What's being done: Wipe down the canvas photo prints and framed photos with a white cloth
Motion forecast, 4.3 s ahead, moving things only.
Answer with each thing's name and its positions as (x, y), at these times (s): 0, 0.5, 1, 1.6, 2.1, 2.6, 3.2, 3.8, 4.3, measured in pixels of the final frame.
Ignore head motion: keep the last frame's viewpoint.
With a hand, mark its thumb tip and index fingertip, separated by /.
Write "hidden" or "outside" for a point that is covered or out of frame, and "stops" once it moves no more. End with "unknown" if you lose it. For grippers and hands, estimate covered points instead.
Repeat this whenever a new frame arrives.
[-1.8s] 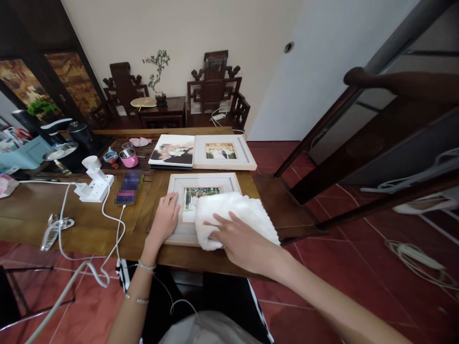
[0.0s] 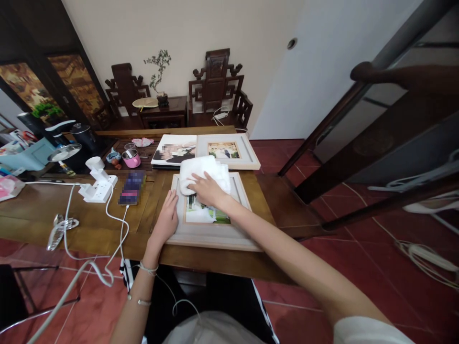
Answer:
white cloth: (204, 175) (258, 190) (256, 193) (271, 221) (246, 187) (247, 217) (231, 179) (221, 205) (215, 201)
right hand: (200, 192)/(188, 188) (254, 209)/(235, 205) (254, 211)/(233, 203) (271, 253)/(242, 245) (236, 205)/(221, 195) (241, 239)/(222, 237) (224, 196)/(210, 190) (219, 227)/(199, 220) (208, 222)/(194, 217)

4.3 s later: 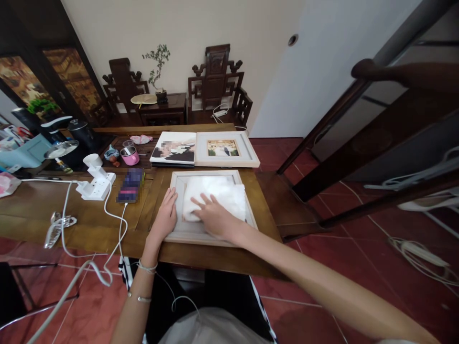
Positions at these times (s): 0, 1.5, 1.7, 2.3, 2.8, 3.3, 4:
white cloth: (214, 199) (202, 186) (201, 189) (201, 221) (250, 222) (221, 222) (256, 187)
left hand: (175, 205)/(181, 192) (176, 200)/(174, 186) (174, 198)/(172, 187) (174, 198)/(173, 187) (175, 204)/(177, 188) stops
right hand: (207, 220)/(192, 215) (193, 204)/(183, 200) (187, 209)/(182, 207) (190, 246)/(178, 243) (254, 254)/(229, 253) (216, 253)/(194, 248) (255, 207)/(235, 202)

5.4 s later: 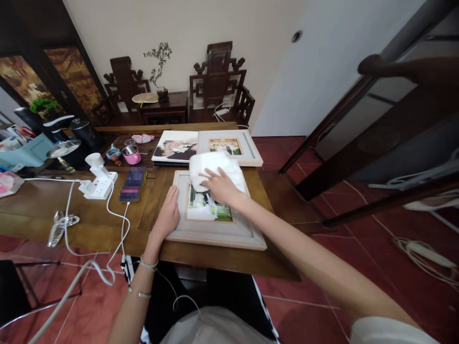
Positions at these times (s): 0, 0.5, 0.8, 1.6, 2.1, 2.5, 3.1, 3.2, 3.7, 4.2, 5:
white cloth: (217, 172) (264, 194) (249, 203) (204, 195) (196, 181) (208, 211) (214, 184) (216, 200) (217, 192) (220, 206) (230, 182)
right hand: (213, 189)/(200, 187) (262, 214)/(244, 213) (246, 220)/(225, 211) (200, 219)/(184, 214) (187, 201)/(177, 195) (204, 238)/(188, 237) (211, 205)/(195, 202) (214, 222)/(196, 219) (227, 210)/(198, 206) (220, 227)/(201, 229) (227, 202)/(208, 199)

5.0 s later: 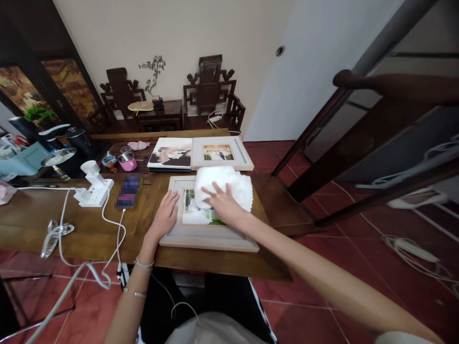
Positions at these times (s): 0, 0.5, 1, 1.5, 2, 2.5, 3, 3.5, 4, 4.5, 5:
white cloth: (223, 187) (233, 203) (244, 198) (248, 188) (264, 224) (213, 228) (246, 232) (215, 231) (253, 211) (254, 212) (243, 197)
right hand: (221, 207)/(204, 203) (234, 227)/(211, 221) (239, 218)/(224, 215) (250, 204)/(228, 199) (262, 251)/(239, 249) (204, 256)/(191, 250) (238, 260)/(222, 251) (197, 253)/(191, 244) (244, 233)/(232, 228) (250, 238)/(235, 232) (235, 217)/(223, 210)

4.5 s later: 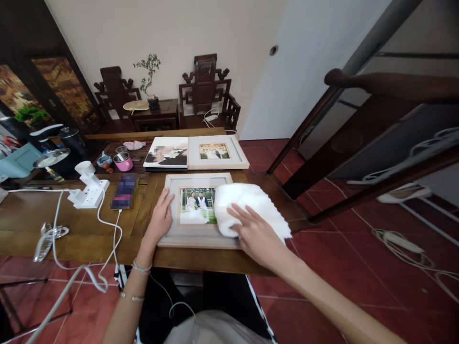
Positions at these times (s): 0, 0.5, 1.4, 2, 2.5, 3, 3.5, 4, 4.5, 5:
white cloth: (250, 209) (239, 196) (227, 179) (195, 179) (243, 183) (246, 195) (243, 195) (229, 184) (237, 214) (224, 180)
right hand: (245, 235)/(231, 230) (231, 215)/(219, 209) (216, 191)/(212, 191) (180, 199)/(177, 190) (237, 197)/(228, 199) (246, 214)/(228, 211) (237, 216)/(224, 211) (228, 200)/(210, 193) (235, 233)/(221, 237) (217, 198)/(202, 188)

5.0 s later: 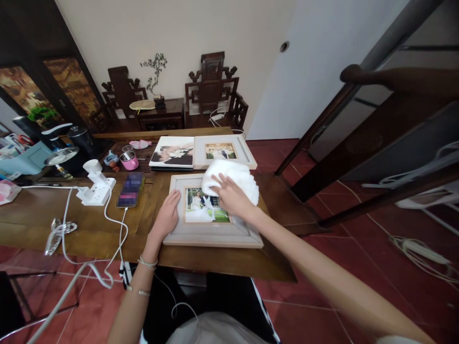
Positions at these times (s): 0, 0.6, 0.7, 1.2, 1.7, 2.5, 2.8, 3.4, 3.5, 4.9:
white cloth: (230, 181) (234, 226) (226, 217) (217, 193) (208, 195) (204, 207) (212, 226) (204, 240) (213, 240) (264, 216)
right hand: (223, 198)/(208, 188) (232, 251)/(208, 250) (226, 240)/(202, 237) (215, 213)/(197, 210) (205, 216)/(189, 212) (198, 229)/(184, 229) (203, 252)/(188, 249) (179, 265)/(175, 259) (191, 264)/(183, 259) (267, 242)/(243, 239)

